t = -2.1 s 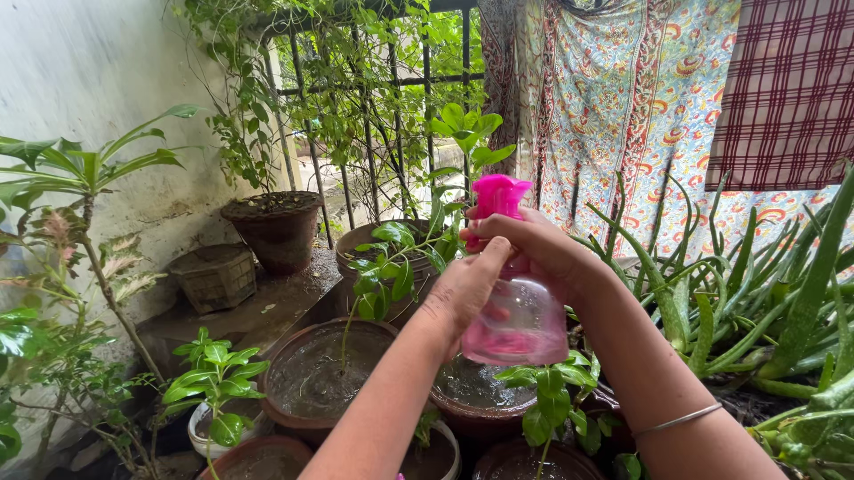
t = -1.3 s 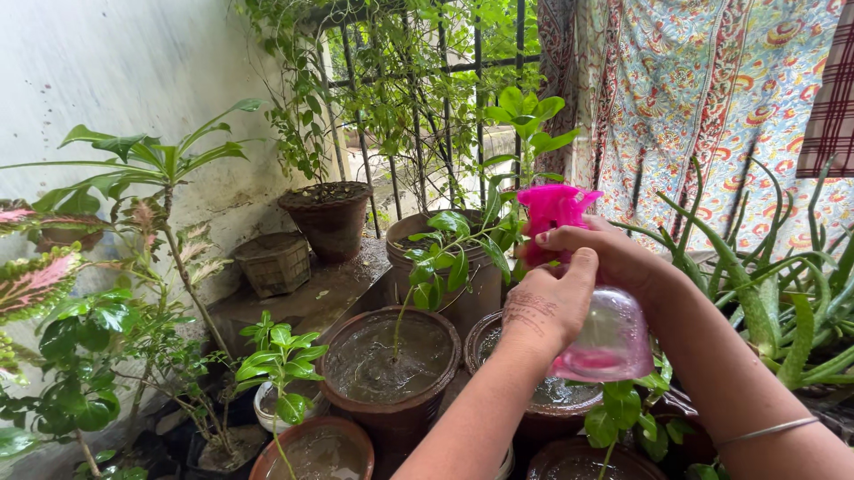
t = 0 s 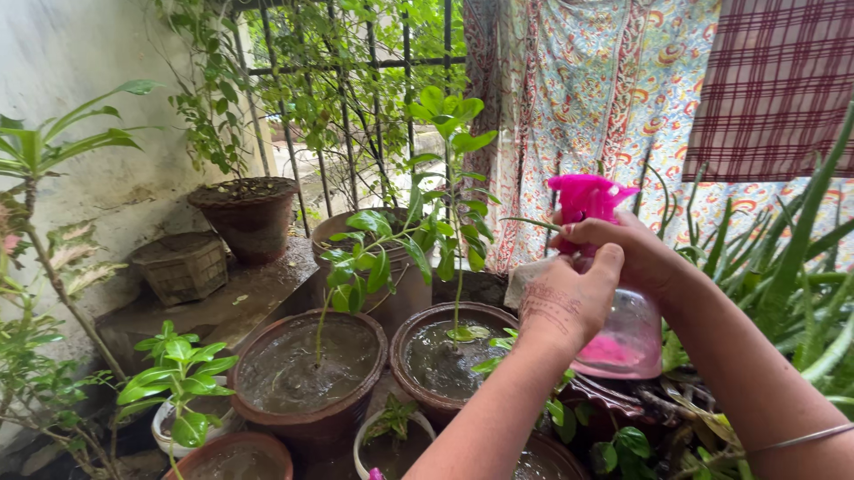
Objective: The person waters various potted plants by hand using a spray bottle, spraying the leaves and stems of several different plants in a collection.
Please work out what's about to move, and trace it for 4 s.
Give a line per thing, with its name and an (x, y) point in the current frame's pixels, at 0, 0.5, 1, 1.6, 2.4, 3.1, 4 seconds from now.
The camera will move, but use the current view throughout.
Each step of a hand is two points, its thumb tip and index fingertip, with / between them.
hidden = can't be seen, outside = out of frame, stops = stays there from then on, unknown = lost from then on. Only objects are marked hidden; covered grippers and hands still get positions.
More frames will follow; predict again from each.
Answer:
pink spray bottle: (608, 283) (648, 292) (611, 323) (570, 314) (555, 247) (583, 247) (658, 289)
left hand: (616, 244)/(583, 267) (653, 251)/(632, 277) (608, 277)/(580, 309) (562, 270)/(554, 305) (563, 200)/(562, 225) (567, 203)/(581, 234) (636, 247)/(662, 276)
right hand: (569, 228)/(556, 218) (606, 245)/(583, 231) (561, 277)/(550, 274) (532, 277)/(517, 274) (529, 192)/(516, 180) (550, 184)/(532, 191) (624, 245)/(604, 258)

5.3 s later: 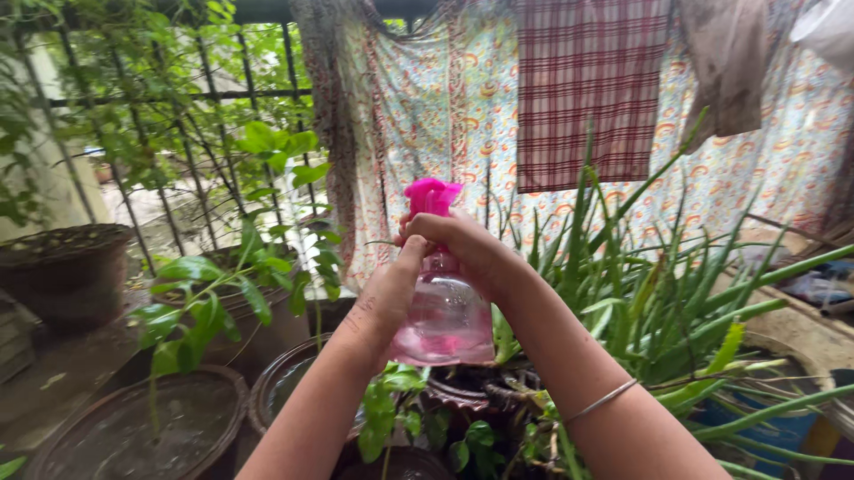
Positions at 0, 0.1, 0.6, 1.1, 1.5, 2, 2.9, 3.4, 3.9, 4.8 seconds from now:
pink spray bottle: (440, 276) (421, 274) (358, 284) (346, 284) (352, 271) (349, 271) (358, 295) (382, 314) (413, 322) (355, 294)
left hand: (418, 233)/(453, 256) (394, 234)/(422, 249) (332, 242)/(364, 272) (326, 248)/(344, 277) (335, 235)/(346, 265) (323, 231)/(345, 262) (335, 254)/(356, 294) (357, 277)/(381, 302) (390, 285)/(414, 316) (343, 257)/(362, 277)
right hand: (412, 229)/(402, 226) (390, 224)/(383, 216) (327, 232)/(322, 223) (313, 235)/(309, 216) (320, 219)/(315, 195) (305, 221)/(306, 205) (322, 248)/(316, 232) (346, 274)/(343, 261) (379, 286)/(371, 280) (341, 238)/(334, 223)

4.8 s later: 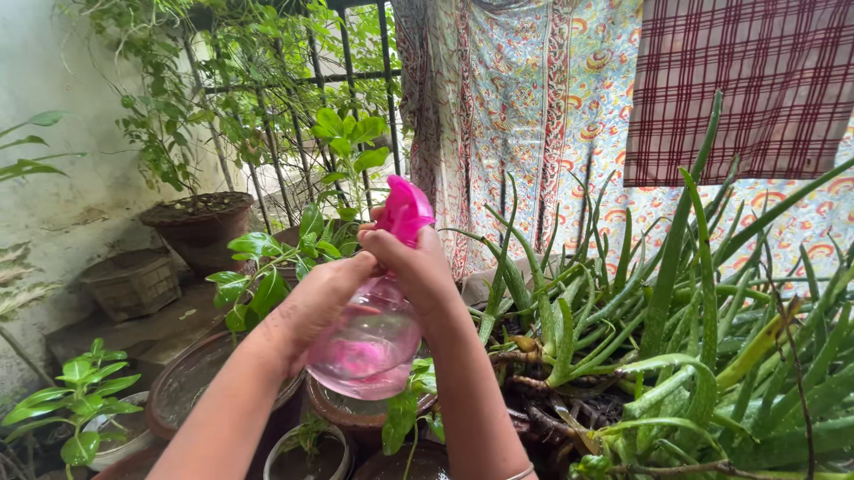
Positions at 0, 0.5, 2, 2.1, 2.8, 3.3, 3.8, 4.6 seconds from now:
pink spray bottle: (382, 291) (380, 279) (294, 332) (293, 333) (348, 338) (392, 335) (379, 344) (306, 367)
left hand: (368, 252)/(396, 272) (359, 240)/(385, 255) (258, 290)/(314, 314) (241, 300)/(290, 323) (301, 309)/(339, 330) (346, 309)/(377, 335) (334, 313)/(361, 344) (259, 340)/(303, 384)
right hand: (368, 232)/(372, 214) (359, 224)/(363, 203) (254, 280)/(261, 274) (252, 287)/(262, 280) (290, 300)/(291, 283) (339, 297)/(342, 281) (327, 307)/(327, 292) (250, 335)/(259, 317)

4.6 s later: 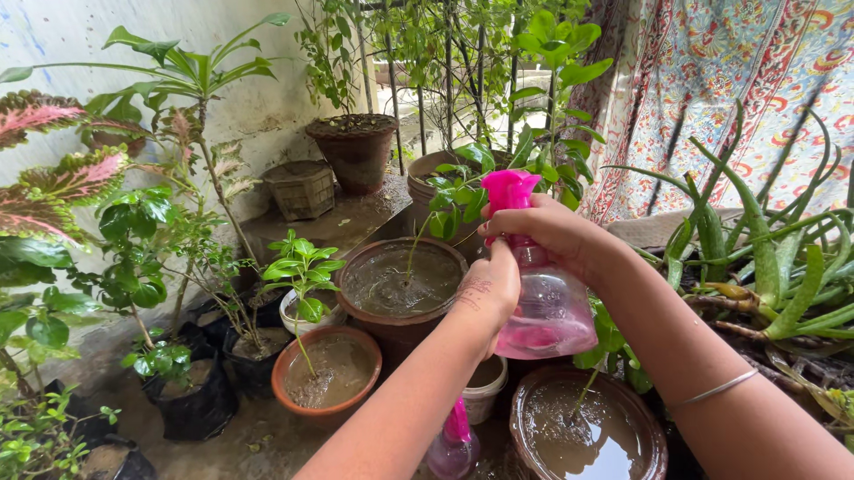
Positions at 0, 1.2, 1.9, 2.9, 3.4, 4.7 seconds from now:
pink spray bottle: (534, 267) (572, 259) (672, 234) (691, 232) (689, 215) (647, 233)
left hand: (494, 235)/(520, 284) (541, 215)/(560, 260) (645, 189)/(614, 207) (670, 181)/(655, 234) (674, 153)/(656, 197) (609, 192)/(643, 226)
right hand: (488, 229)/(486, 215) (545, 204)/(550, 191) (651, 175)/(640, 158) (678, 163)/(665, 145) (679, 147)/(672, 117) (619, 167)/(629, 146)

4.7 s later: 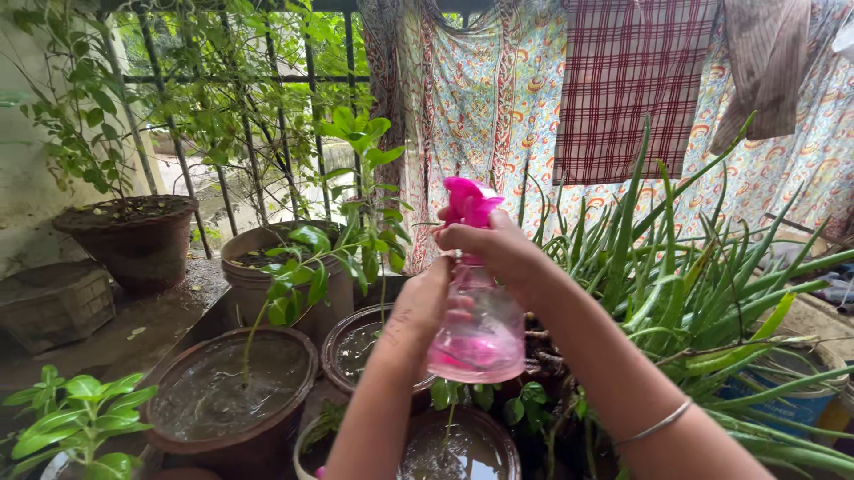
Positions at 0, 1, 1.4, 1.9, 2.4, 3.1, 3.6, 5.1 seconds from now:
pink spray bottle: (475, 283) (523, 282) (566, 300) (601, 328) (597, 341) (581, 326) (568, 312) (504, 331)
left hand: (442, 256)/(469, 276) (481, 247)/(514, 279) (527, 268)/(554, 299) (561, 291)/(592, 322) (558, 303)/(578, 334) (548, 290)/(570, 314) (543, 293)/(552, 300) (484, 309)/(491, 324)
right hand: (445, 237)/(446, 218) (478, 239)/(473, 227) (527, 255)/(520, 241) (558, 287)/(556, 279) (554, 301)/(556, 302) (553, 283)/(551, 283) (549, 261)/(565, 255) (495, 293)/(507, 299)

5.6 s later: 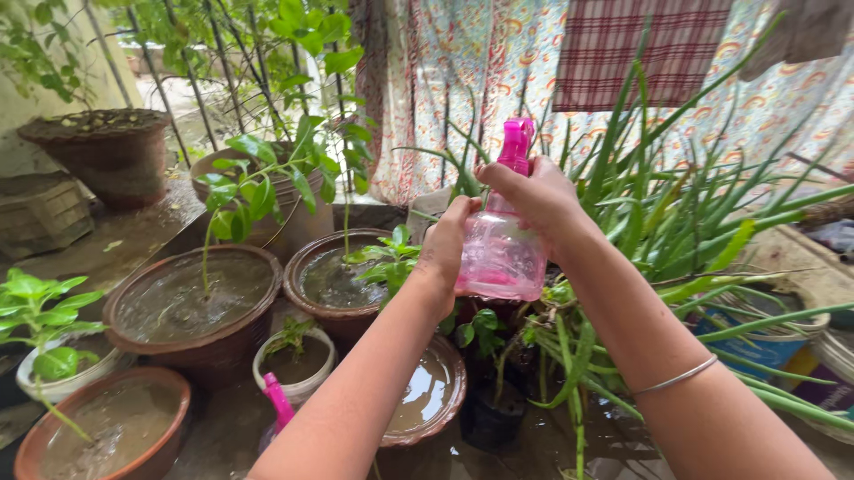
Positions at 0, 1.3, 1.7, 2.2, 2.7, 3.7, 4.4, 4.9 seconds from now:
pink spray bottle: (507, 216) (701, 159) (731, 169) (712, 200) (735, 218) (778, 230) (655, 210) (602, 225)
left hand: (468, 198)/(491, 205) (682, 124)/(633, 168) (718, 138)/(662, 176) (702, 172)/(657, 203) (728, 194)/(670, 217) (785, 210)/(718, 228) (650, 186)/(604, 211) (593, 203)/(549, 230)
right hand: (483, 174)/(507, 175) (684, 89)/(665, 95) (701, 105)/(681, 106) (689, 128)/(673, 135) (697, 144)/(680, 157) (736, 165)/(718, 173) (622, 153)/(612, 162) (567, 174)/(560, 181)

